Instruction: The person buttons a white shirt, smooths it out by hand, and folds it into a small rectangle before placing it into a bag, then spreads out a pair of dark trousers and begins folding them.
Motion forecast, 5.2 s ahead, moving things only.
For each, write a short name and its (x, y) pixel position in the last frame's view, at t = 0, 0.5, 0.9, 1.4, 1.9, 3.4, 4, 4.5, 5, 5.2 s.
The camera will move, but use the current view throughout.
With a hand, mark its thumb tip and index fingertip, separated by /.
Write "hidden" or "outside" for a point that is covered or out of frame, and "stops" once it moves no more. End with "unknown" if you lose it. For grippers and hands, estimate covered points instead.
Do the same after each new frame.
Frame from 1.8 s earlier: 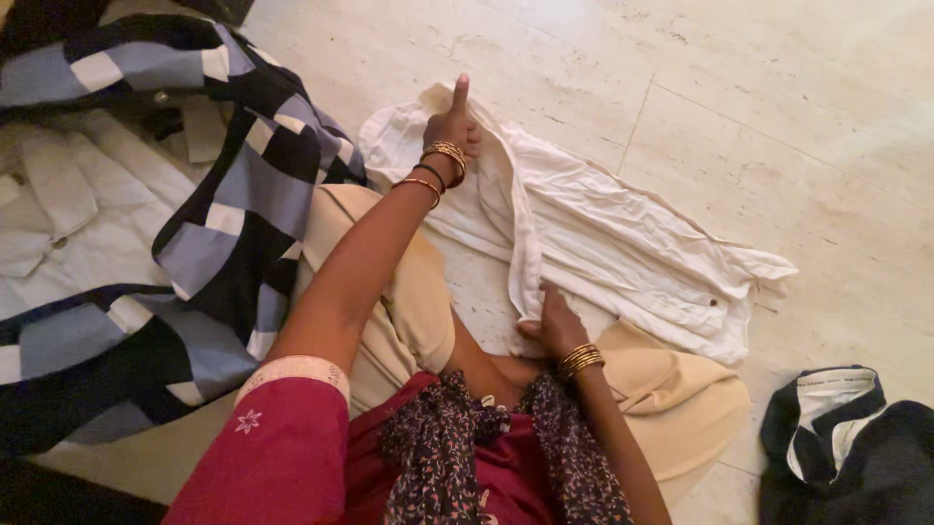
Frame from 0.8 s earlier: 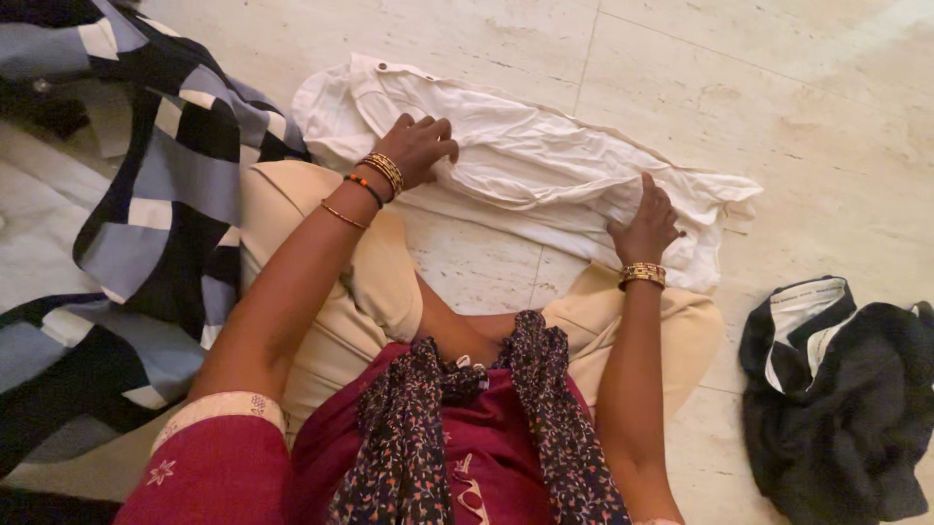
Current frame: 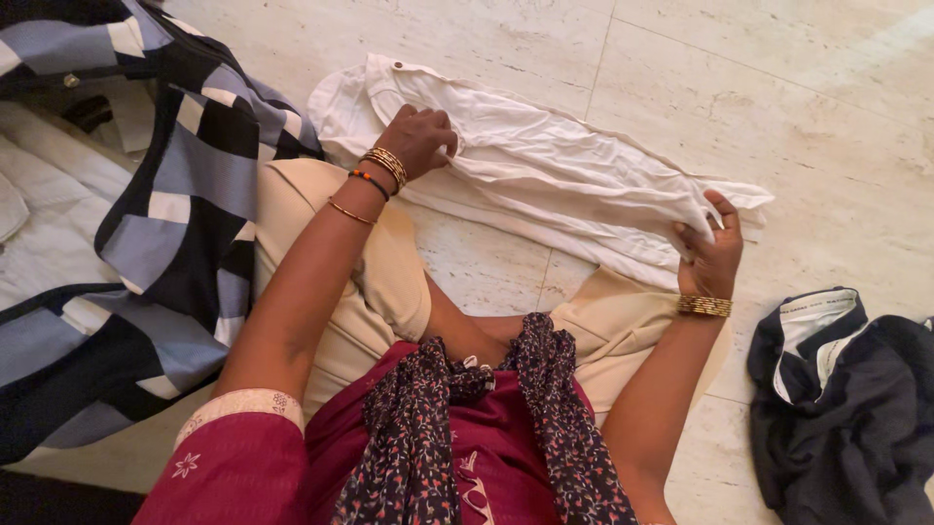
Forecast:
left hand: (446, 159)/(448, 153) (452, 147)/(463, 141) (464, 173)/(460, 161) (449, 148)/(449, 137) (439, 98)/(427, 95) (460, 109)/(452, 77) (444, 70)/(439, 67) (502, 149)/(495, 119) (495, 123)/(489, 115) (489, 146)/(479, 131)
right hand: (677, 227)/(710, 195) (710, 219)/(748, 210) (705, 212)/(731, 197) (709, 209)/(719, 216) (693, 196)/(706, 190) (679, 227)/(689, 193) (769, 174)/(771, 178) (698, 194)/(727, 195) stops

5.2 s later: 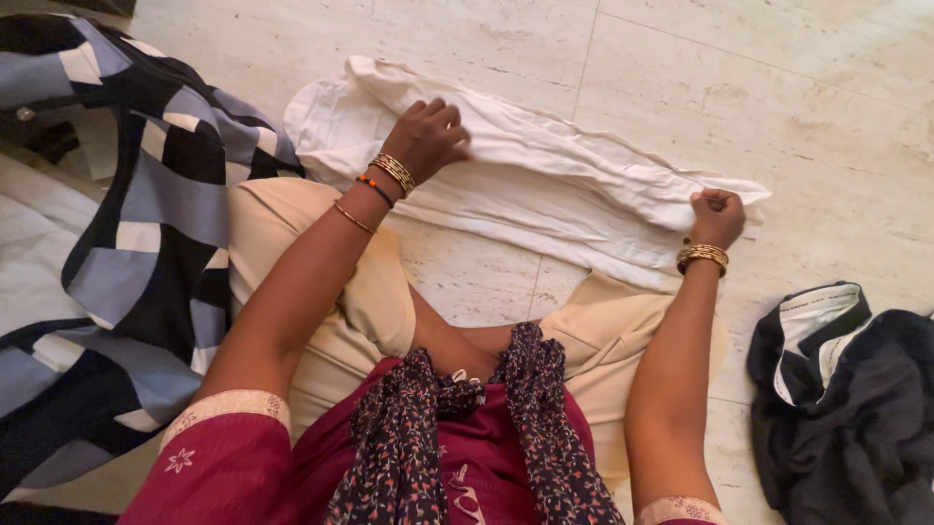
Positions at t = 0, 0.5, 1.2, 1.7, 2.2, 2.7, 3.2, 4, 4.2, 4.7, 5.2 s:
white shirt: (525, 169) (522, 173) (508, 176) (522, 175) (531, 162) (520, 159) (511, 169) (506, 144) (458, 133) stops
left hand: (470, 156)/(459, 142) (453, 144)/(449, 111) (503, 141)/(492, 99) (500, 131)/(488, 85) (496, 126)/(472, 85) (502, 146)/(487, 100) (650, 221)/(668, 178) (585, 114)/(608, 100) (468, 100)/(522, 94) (543, 143)/(522, 103) (531, 125)/(528, 87)
right hand: (693, 191)/(709, 189) (697, 191)/(718, 183) (605, 172)/(631, 144) (652, 171)/(683, 155) (575, 145)/(595, 113) (649, 167)/(673, 139) (725, 217)/(771, 242) (672, 144)/(720, 112) (568, 155)/(599, 116) (570, 166)/(598, 131) (540, 148)/(552, 114)

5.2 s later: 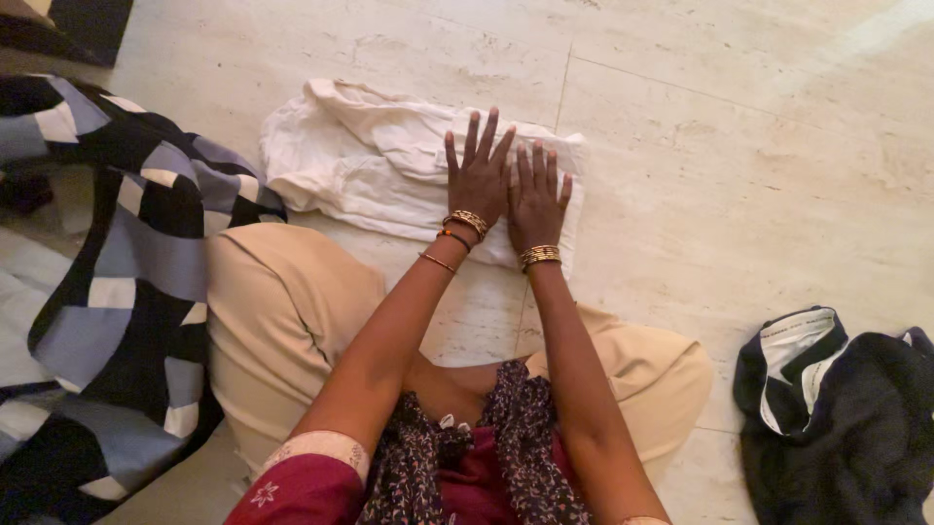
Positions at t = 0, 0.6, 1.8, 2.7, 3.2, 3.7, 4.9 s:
white shirt: (426, 172) (492, 200) (484, 199) (548, 215) (567, 225) (575, 228) (534, 244)
left hand: (501, 161)/(498, 124) (568, 220)/(570, 184) (360, 166)/(347, 167) (541, 276)/(550, 249) (570, 285)/(559, 276) (568, 250)/(575, 201) (524, 216)/(515, 170)
right hand: (510, 182)/(521, 150) (586, 226)/(593, 199) (484, 211)/(498, 174) (605, 227)/(619, 206) (637, 230)/(644, 214) (612, 196)/(636, 161) (557, 213)/(576, 181)

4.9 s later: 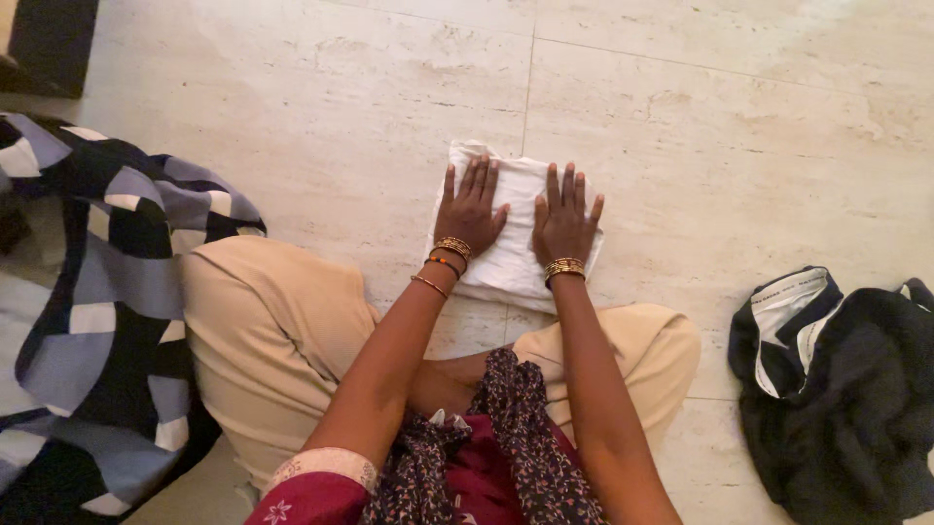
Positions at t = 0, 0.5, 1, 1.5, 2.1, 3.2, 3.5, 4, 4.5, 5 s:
white shirt: (518, 229) (511, 205) (476, 216) (478, 208) (484, 229) (475, 236) (458, 255) (236, 268) outside (3, 432)
left hand: (506, 202)/(492, 158) (514, 177)/(513, 133) (486, 188)/(474, 151) (482, 193)/(456, 152) (438, 199)/(409, 197) (446, 221)/(441, 217) (438, 244)/(438, 206) (38, 357)/(98, 290) (109, 433)/(76, 433) (186, 468)/(162, 455)
right hand: (537, 196)/(552, 162) (545, 186)/(567, 159) (505, 206)/(521, 177) (493, 188)/(525, 158) (513, 222)/(526, 217) (508, 233)/(511, 220) (510, 236)/(490, 235) (311, 274)/(302, 213) outside (58, 372)/(34, 326)

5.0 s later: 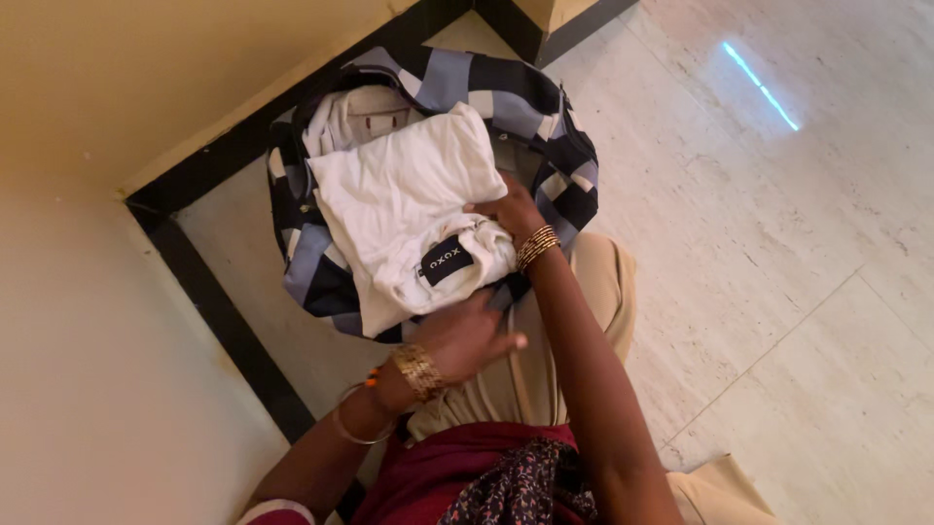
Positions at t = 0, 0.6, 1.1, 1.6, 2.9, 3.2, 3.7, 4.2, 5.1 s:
white shirt: (412, 211) (438, 224) (451, 170) (440, 180) (454, 196) (460, 199) (466, 193) (473, 198) hidden
left hand: (517, 340)/(493, 314) (431, 198)/(409, 153) (474, 160)/(452, 98) (500, 204)/(487, 170) (466, 251)/(481, 162) (465, 267)/(488, 171) (487, 235)/(494, 150) (511, 211)/(519, 188) outside
right hand: (467, 210)/(474, 174) (458, 177)/(472, 172) (508, 136)/(512, 144) (489, 179)/(516, 155) (483, 262)/(500, 171) (475, 266)/(498, 172) (483, 260)/(487, 176) (505, 252)/(512, 220) outside

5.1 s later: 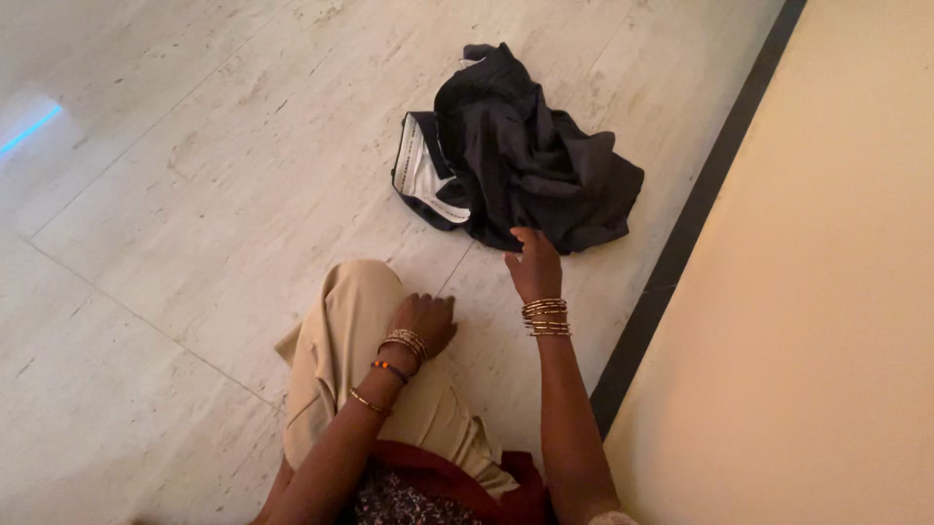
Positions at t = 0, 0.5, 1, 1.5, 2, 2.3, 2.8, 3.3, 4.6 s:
dark trousers: (518, 153) (676, 205) (522, 118) (369, 231) (289, 235) (274, 212) (321, 236) (341, 247) (305, 240)
left hand: (456, 325)/(447, 309) (580, 303)/(580, 293) (338, 191)/(383, 185) (222, 280)/(246, 305) (75, 333)/(66, 345) (88, 323)/(65, 325) (254, 319)/(204, 278) (224, 347)/(169, 349) (63, 280)/(57, 269)
right hand: (505, 255)/(514, 229) (655, 235)/(661, 235) (414, 188)/(412, 155) (387, 337)/(364, 280) (437, 204)/(430, 204) (473, 121)/(465, 117) (342, 261)/(337, 211) (357, 315)/(363, 304) (395, 226)/(388, 216)

